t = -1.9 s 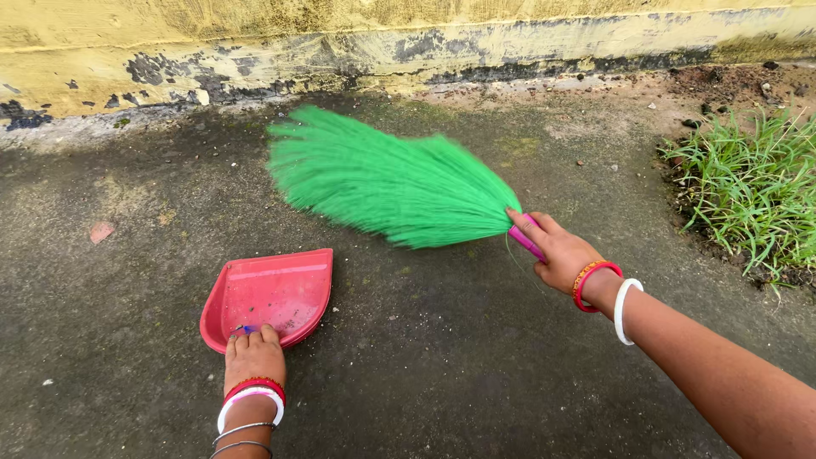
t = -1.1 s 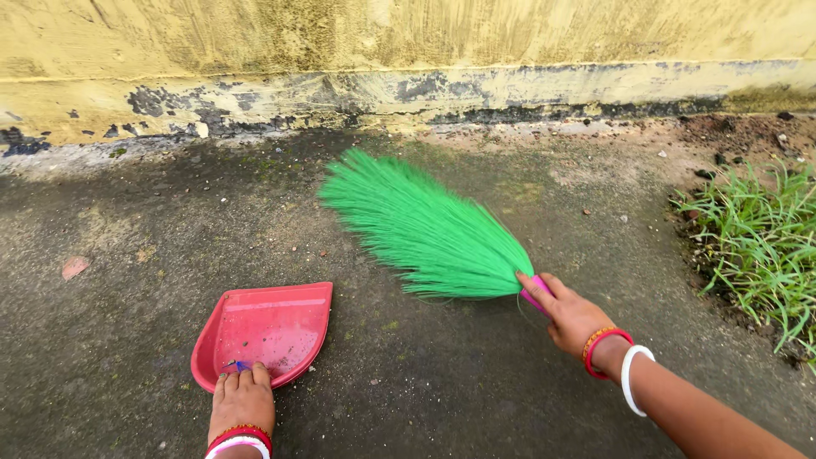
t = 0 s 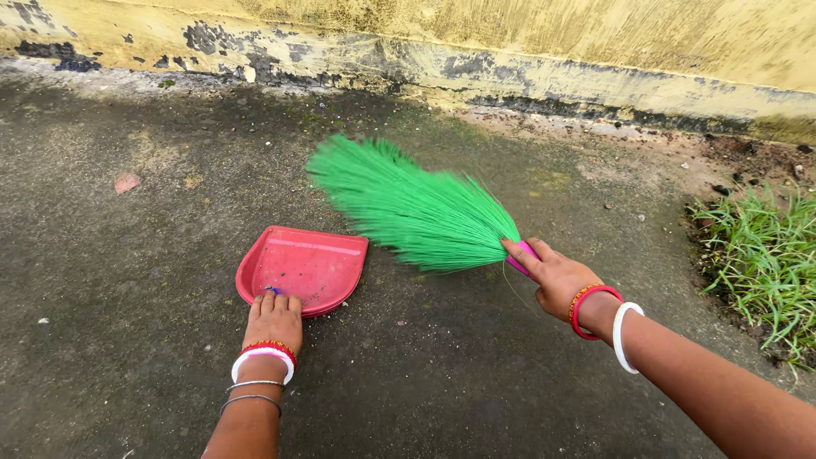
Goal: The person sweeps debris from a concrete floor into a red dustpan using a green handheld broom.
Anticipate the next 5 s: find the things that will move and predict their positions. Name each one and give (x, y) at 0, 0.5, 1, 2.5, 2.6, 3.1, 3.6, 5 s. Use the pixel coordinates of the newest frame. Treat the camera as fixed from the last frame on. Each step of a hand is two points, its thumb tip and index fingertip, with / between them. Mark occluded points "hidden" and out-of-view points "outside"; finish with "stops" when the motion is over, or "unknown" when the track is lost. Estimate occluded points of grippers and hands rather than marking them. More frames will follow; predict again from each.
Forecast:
green broom with pink handle: (427, 214) (455, 176) (445, 208) (455, 200) (465, 180) (497, 184) (472, 163) (505, 172)
red plastic dustpan: (302, 269) (306, 281) (310, 286) (310, 289) (309, 292) (306, 293) (309, 292) (302, 286)
left hand: (292, 312)/(291, 300) (293, 325)/(292, 312) (297, 330)/(296, 319) (296, 343)/(296, 326) (297, 344)/(297, 326) (291, 345)/(293, 321) (292, 345)/(296, 312) (285, 344)/(284, 309)
right hand: (546, 288)/(505, 240) (576, 242)/(534, 187) (564, 271)/(527, 218) (557, 276)/(533, 222) (564, 267)/(546, 212) (567, 261)/(539, 210) (560, 253)/(539, 199) (566, 257)/(545, 208)

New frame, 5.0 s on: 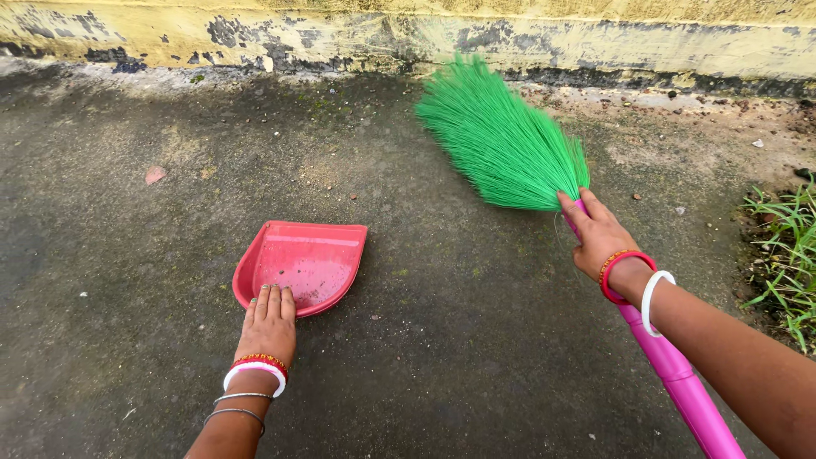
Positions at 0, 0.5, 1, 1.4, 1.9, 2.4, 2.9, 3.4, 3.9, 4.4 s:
green broom with pink handle: (516, 149) (444, 180) (435, 177) (433, 188) (474, 183) (435, 157) (482, 173) (443, 173) (608, 146) (468, 167)
red plastic dustpan: (301, 265) (305, 272) (302, 293) (303, 293) (309, 289) (311, 288) (314, 285) (324, 279) (340, 276) (336, 278)
left hand: (281, 321)/(283, 287) (292, 326)/(289, 296) (295, 348)/(290, 317) (298, 345)/(292, 315) (302, 341)/(297, 312) (304, 344)/(298, 310) (307, 339)/(301, 308) (317, 333)/(312, 303) (331, 327)/(326, 301) (326, 329)/(323, 302)
right hand: (584, 248)/(561, 191) (544, 263)/(503, 220) (543, 259)/(502, 218) (559, 264)/(518, 213) (569, 273)/(545, 216) (541, 264)/(531, 196) (565, 271)/(547, 212) (556, 278)/(536, 212) (633, 263)/(655, 203) (559, 262)/(539, 205)

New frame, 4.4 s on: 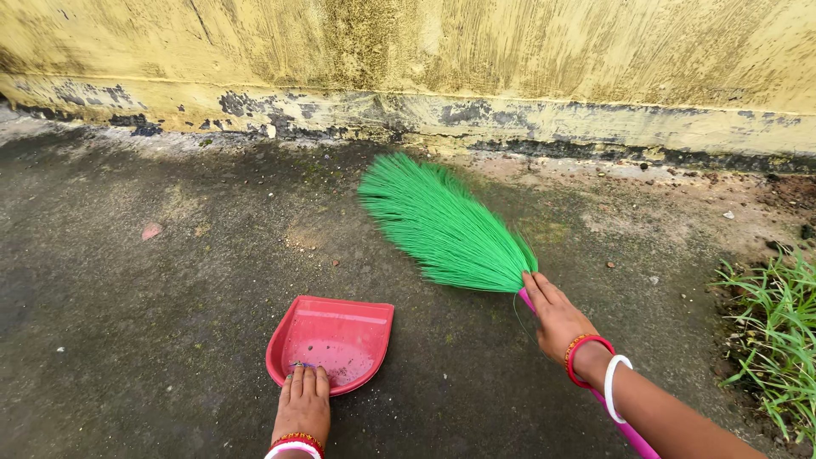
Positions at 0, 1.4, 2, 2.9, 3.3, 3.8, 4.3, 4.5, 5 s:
green broom with pink handle: (459, 236) (440, 212) (390, 209) (358, 255) (410, 220) (355, 262) (390, 234) (389, 259) (373, 227)
red plastic dustpan: (331, 342) (296, 355) (284, 356) (271, 364) (268, 368) (265, 365) (269, 360) (270, 357) (247, 351)
left hand: (319, 396)/(317, 367) (279, 415)/(280, 382) (266, 420)/(266, 385) (249, 429)/(252, 392) (247, 431)/(250, 396) (247, 427)/(249, 392) (241, 414)/(249, 383) (239, 409)/(247, 380) (210, 405)/(224, 372)
right hand: (548, 329)/(527, 273) (509, 288)/(489, 243) (502, 283)/(472, 236) (478, 297)/(437, 266) (505, 294)/(476, 246) (478, 306)/(433, 275) (510, 304)/(471, 251) (510, 320)/(468, 275) (503, 314)/(473, 252)

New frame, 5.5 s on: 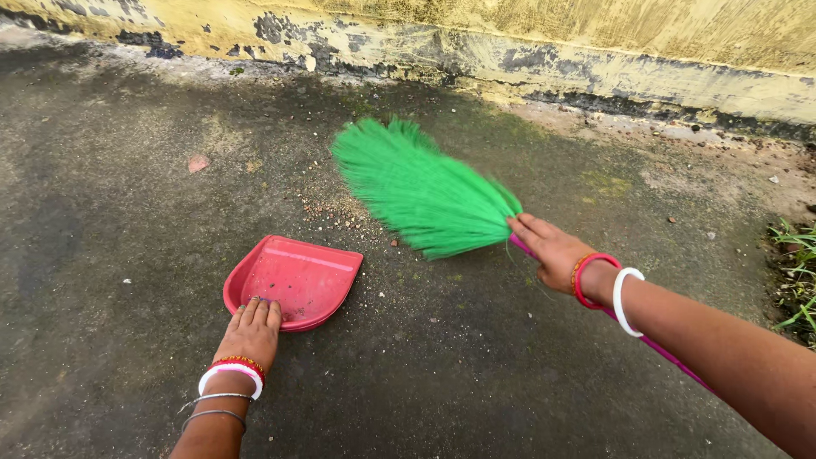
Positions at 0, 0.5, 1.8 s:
green broom with pink handle: (433, 195) (390, 210) (420, 182)
right hand: (548, 265)/(510, 219) (526, 278)/(488, 222) (529, 283)/(499, 218)

